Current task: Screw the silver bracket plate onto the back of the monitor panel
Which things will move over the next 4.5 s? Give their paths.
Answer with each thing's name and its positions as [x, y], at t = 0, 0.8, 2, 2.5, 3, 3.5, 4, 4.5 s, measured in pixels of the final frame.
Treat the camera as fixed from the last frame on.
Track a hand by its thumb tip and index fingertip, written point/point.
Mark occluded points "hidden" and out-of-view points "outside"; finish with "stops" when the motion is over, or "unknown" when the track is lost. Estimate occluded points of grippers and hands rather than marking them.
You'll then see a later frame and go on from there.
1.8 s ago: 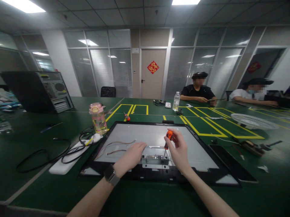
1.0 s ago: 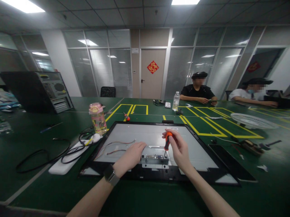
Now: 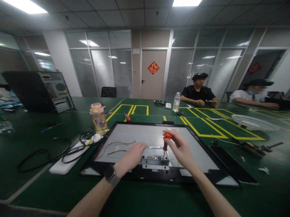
right hand: [167, 139]/[164, 133] [172, 135]/[166, 131] [173, 135]/[169, 134] [172, 136]/[168, 134] [173, 134]/[168, 132] [174, 134]/[168, 132] [174, 135]/[168, 134] [173, 137]/[168, 136]

